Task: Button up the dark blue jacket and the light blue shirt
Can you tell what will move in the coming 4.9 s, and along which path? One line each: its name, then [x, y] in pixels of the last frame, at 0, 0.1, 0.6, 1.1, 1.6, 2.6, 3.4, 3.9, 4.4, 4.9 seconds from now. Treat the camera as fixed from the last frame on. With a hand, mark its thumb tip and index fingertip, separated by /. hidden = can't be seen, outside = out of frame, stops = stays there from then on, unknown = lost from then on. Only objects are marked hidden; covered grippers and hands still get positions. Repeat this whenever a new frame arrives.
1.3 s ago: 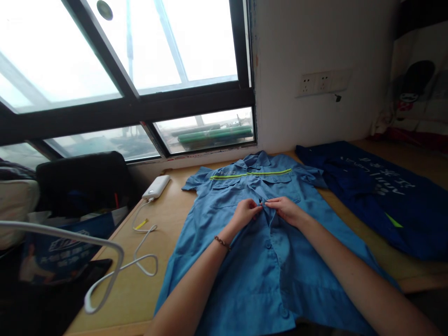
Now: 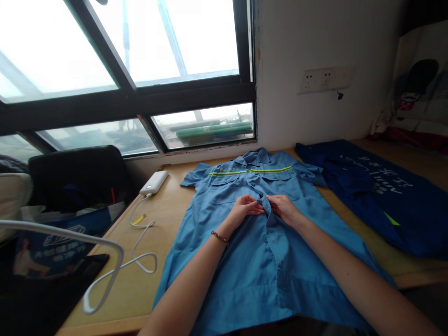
light blue shirt with neon stripe: [264, 226] [264, 226] [264, 226] [262, 225] [262, 225] [261, 226] [257, 207] [259, 201] stops
left hand: [259, 202]/[256, 203] [259, 203]/[257, 203] [262, 201]/[259, 204] [260, 202]/[254, 200] [260, 202]/[252, 197] [261, 204]/[260, 199] [259, 188]/[256, 184] [263, 217]/[265, 203] [266, 218]/[259, 220] [265, 216]/[261, 216]
right hand: [266, 197]/[262, 200] [266, 197]/[262, 201] [262, 204]/[262, 204] [263, 206]/[261, 204] [262, 206]/[259, 199] [263, 205]/[256, 195] [272, 210]/[266, 209] unknown

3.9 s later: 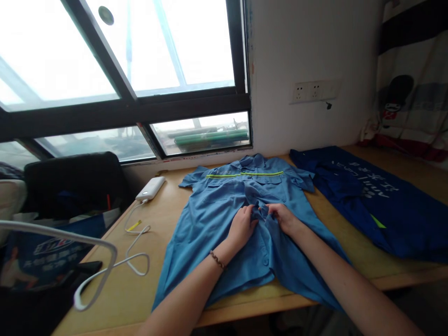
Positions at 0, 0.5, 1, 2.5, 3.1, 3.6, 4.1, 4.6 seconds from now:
left hand: [256, 221]/[258, 208] [258, 222]/[252, 225] [257, 221]/[254, 220] [251, 218]/[245, 208] [249, 217]/[241, 209] [249, 218]/[242, 208] [250, 219]/[244, 208] [254, 216]/[249, 207]

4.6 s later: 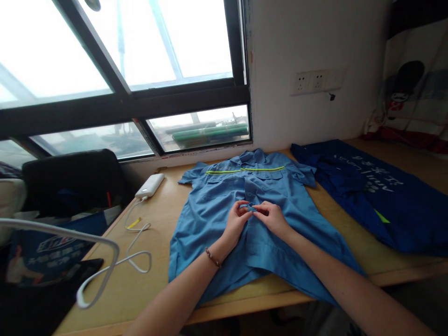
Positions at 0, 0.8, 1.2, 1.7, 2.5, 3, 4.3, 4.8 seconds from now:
light blue shirt with neon stripe: [251, 200] [250, 199] [250, 199] [254, 196] [253, 192] [248, 190] [247, 194] [248, 194]
left hand: [255, 213]/[249, 204] [253, 216]/[247, 206] [254, 212]/[251, 205] [255, 202]/[255, 196] [245, 205]/[247, 197] [266, 224]/[268, 219] [252, 209]/[249, 208] [255, 207]/[255, 211]
right hand: [255, 212]/[250, 208] [254, 218]/[247, 209] [253, 221]/[249, 215] [249, 243]/[251, 236] [262, 199]/[262, 200] [262, 201]/[260, 203] [259, 204]/[259, 212] [256, 213]/[258, 214]

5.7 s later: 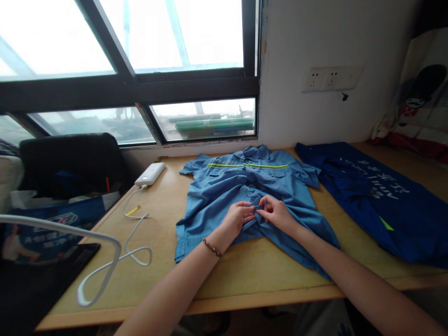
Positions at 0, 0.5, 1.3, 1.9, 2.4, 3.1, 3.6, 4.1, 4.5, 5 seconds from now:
light blue shirt with neon stripe: [252, 190] [252, 190] [252, 193] [254, 217] [263, 229] [258, 225] [256, 218] stops
left hand: [256, 209]/[250, 204] [260, 210]/[254, 204] [261, 217]/[258, 213] [188, 313]/[212, 294] unknown
right hand: [257, 211]/[259, 207] [258, 208]/[263, 213] [264, 217]/[268, 222] [396, 295]/[384, 276] outside/[427, 289] [273, 182]/[273, 176] [266, 184]/[269, 177] [268, 182]/[274, 175] [312, 173]/[320, 174] [315, 175]/[317, 174]

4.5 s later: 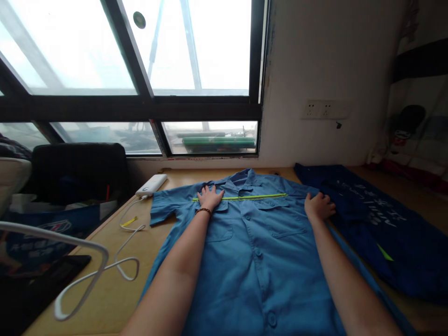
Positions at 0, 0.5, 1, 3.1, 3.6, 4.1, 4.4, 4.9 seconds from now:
left hand: [223, 190]/[214, 185] [222, 189]/[222, 183] [249, 207]/[249, 198] [213, 191]/[207, 185] unknown
right hand: [311, 195]/[319, 196] [314, 197]/[315, 196] [277, 175]/[274, 173] [264, 198]/[266, 191] [264, 197]/[267, 190] [264, 197]/[267, 190] [264, 198]/[267, 191] [264, 204]/[268, 196]

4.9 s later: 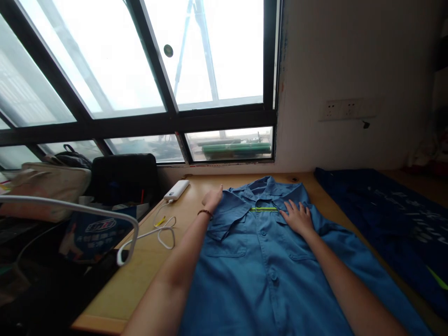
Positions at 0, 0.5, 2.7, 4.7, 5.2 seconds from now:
light blue shirt with neon stripe: [269, 252] [266, 250] hidden [265, 217] [269, 238]
left hand: [223, 187]/[219, 195] [219, 177]/[218, 177] unknown
right hand: [282, 211]/[285, 202] [281, 210]/[285, 201] [281, 208]/[284, 200] [303, 145]/[305, 143] [344, 254]/[340, 255]

